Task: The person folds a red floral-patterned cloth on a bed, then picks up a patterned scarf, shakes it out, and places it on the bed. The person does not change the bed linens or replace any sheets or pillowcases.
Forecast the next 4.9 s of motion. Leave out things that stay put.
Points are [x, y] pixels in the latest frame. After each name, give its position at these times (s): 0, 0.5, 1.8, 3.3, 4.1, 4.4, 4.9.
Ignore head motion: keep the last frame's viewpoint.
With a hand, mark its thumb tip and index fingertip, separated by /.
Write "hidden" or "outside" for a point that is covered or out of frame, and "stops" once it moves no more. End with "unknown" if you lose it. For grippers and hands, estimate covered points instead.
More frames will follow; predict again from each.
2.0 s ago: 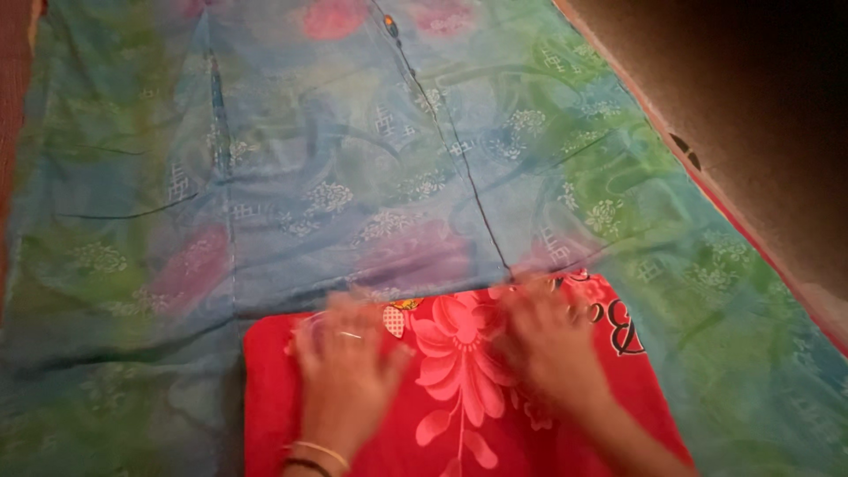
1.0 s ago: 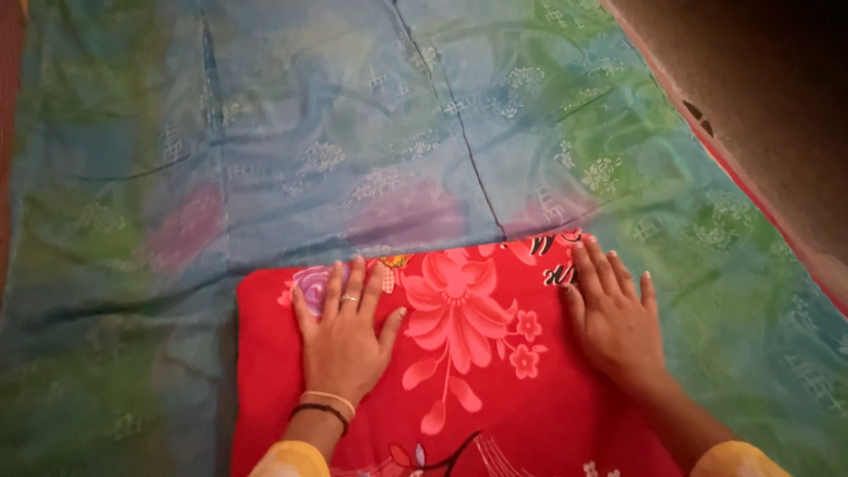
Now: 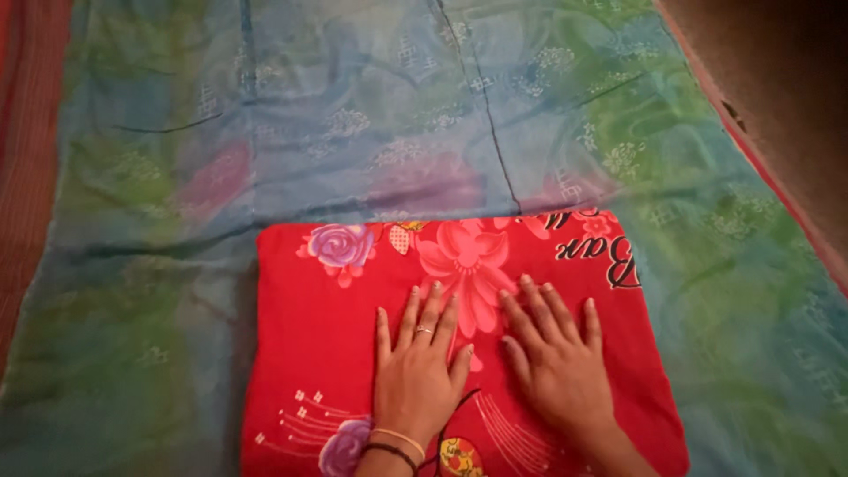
red floral cloth: [458, 348] [458, 348] [458, 348] [420, 358] [440, 463] hidden hidden
left hand: [468, 347]/[450, 295] [387, 355]/[356, 303] [432, 317]/[398, 246] [399, 302]/[407, 263] [381, 361]/[421, 316] [427, 248]/[474, 187] unknown
right hand: [504, 341]/[506, 290] [544, 333]/[547, 285] [500, 330]/[507, 241] [495, 323]/[487, 294] [591, 397]/[573, 362] outside/[819, 297] unknown

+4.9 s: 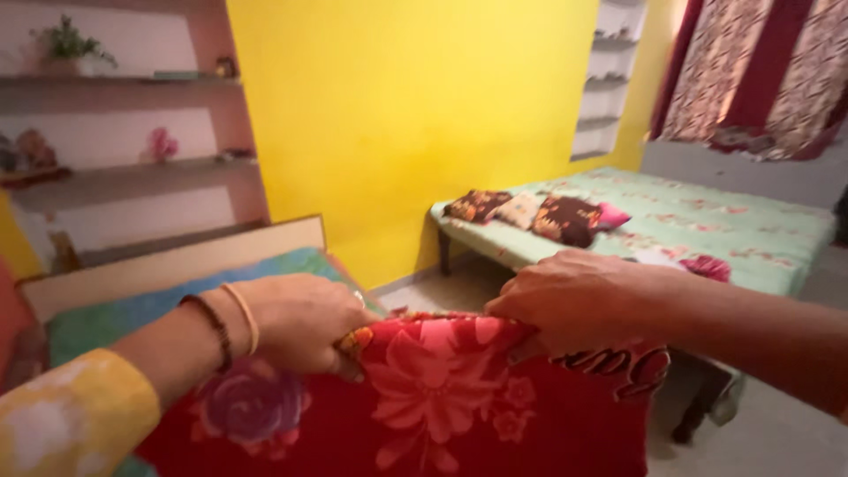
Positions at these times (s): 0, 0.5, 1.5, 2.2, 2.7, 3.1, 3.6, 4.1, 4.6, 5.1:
red floral cloth: [424, 424] [522, 357] [678, 292] [721, 283] [719, 280] [730, 232] [763, 203] [780, 200] [796, 188] [773, 191]
left hand: [355, 382]/[378, 353] [463, 307]/[475, 287] [605, 248]/[602, 237] [664, 243]/[658, 229] [680, 235]/[663, 224] [695, 194]/[675, 183] [740, 160]/[738, 146] [764, 154]/[762, 142] [782, 146]/[781, 134] [758, 155]/[755, 145]
right hand: [523, 360]/[498, 331] [637, 310]/[615, 287] [788, 274]/[760, 254] outside/[839, 247] outside/[825, 236] [842, 204]/[808, 195] outside/[847, 165] outside outside [845, 158]/[827, 155]

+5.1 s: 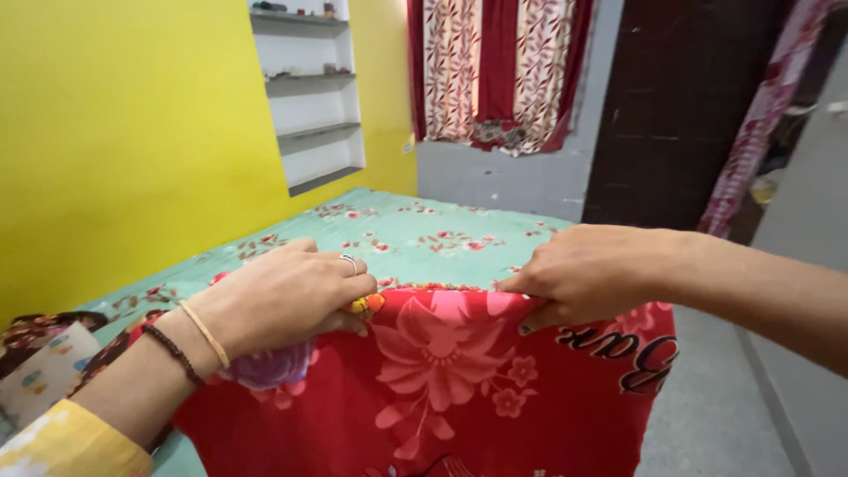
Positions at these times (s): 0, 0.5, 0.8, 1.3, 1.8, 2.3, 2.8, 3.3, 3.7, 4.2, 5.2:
red floral cloth: [429, 397] [406, 357] [379, 346] [370, 347] [392, 390] [365, 401] stops
left hand: [361, 337]/[358, 302] [349, 313]/[332, 282] [326, 306]/[304, 280] [318, 309]/[300, 289] [345, 358]/[341, 348] [302, 344]/[303, 339] [183, 423]/[189, 414] outside outside outside outside
right hand: [532, 330]/[506, 302] [474, 279]/[461, 268] [437, 268]/[421, 263] [418, 274]/[404, 271] [425, 323]/[416, 319] [380, 300]/[374, 299] [273, 362]/[255, 366] [184, 434]/[164, 435] [180, 451]/[156, 453] outside outside

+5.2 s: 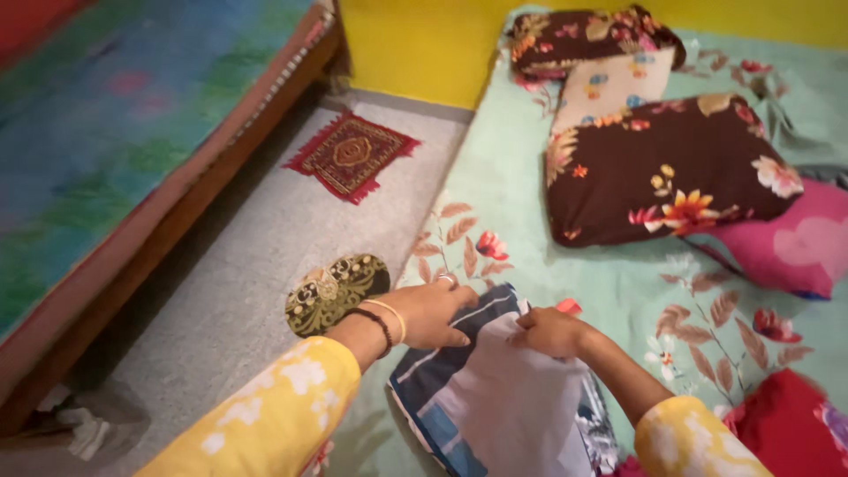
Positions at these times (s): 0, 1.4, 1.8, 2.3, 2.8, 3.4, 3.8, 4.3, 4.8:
grey, blue and white patterned cloth: [501, 395] outside outside outside outside outside outside stops
left hand: [463, 344]/[471, 302] outside outside outside outside outside outside outside outside
right hand: [512, 339]/[523, 341] outside outside outside outside outside outside outside [37, 78]/[47, 83]

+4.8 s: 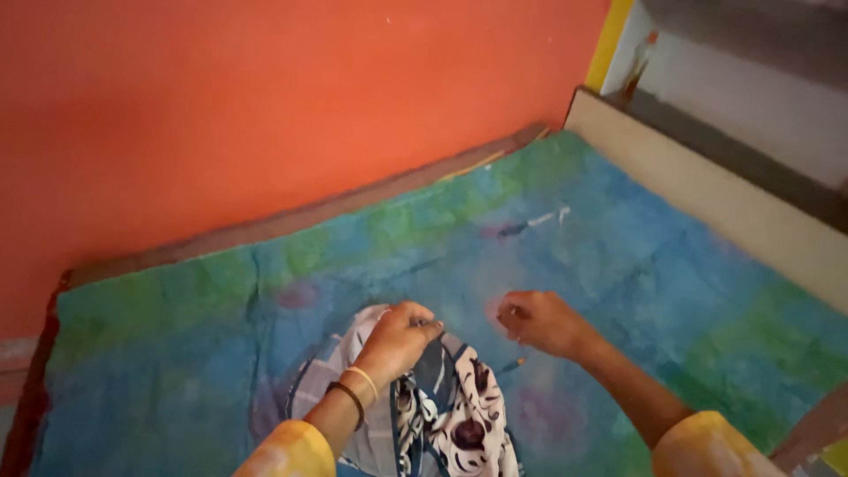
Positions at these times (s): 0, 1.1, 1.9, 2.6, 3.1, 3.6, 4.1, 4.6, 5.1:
grey, blue and white patterned cloth: [408, 400] [437, 386] [432, 381] hidden hidden hidden hidden hidden hidden
left hand: [439, 326]/[427, 320] [480, 391]/[471, 384] [473, 351]/[462, 349] [434, 213]/[442, 224] [511, 51]/[525, 86] [534, 292]/[518, 260] [568, 81]/[565, 92] [503, 217]/[490, 190] [333, 185]/[313, 182]
right hand: [504, 319]/[505, 323] [508, 455]/[497, 448] [447, 322]/[448, 322] [445, 219]/[426, 203] [549, 201]/[537, 202] outside [668, 177]/[649, 59] [785, 25]/[721, 11] outside

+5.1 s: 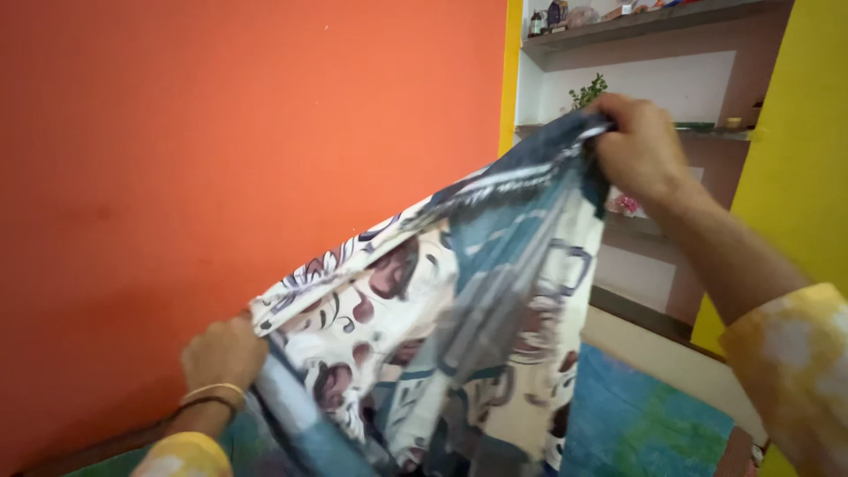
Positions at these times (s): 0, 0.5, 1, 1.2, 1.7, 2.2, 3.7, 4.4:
grey, blue and white patterned cloth: [444, 325] [419, 317] [350, 375] [368, 373] [389, 331] [398, 307] [397, 323] [425, 329]
left hand: [263, 331]/[251, 331] [124, 332]/[121, 325] [323, 261]/[319, 265] [351, 261]/[349, 264] [264, 311]/[253, 292] [147, 302]/[143, 283] [326, 254]/[337, 254] [391, 340]/[381, 326]
right hand: [605, 136]/[577, 124] [659, 119]/[643, 104] [403, 290]/[389, 233] [362, 294]/[354, 264] [466, 165]/[448, 155] [591, 99]/[581, 87] [419, 179]/[411, 163] [421, 197]/[410, 196]

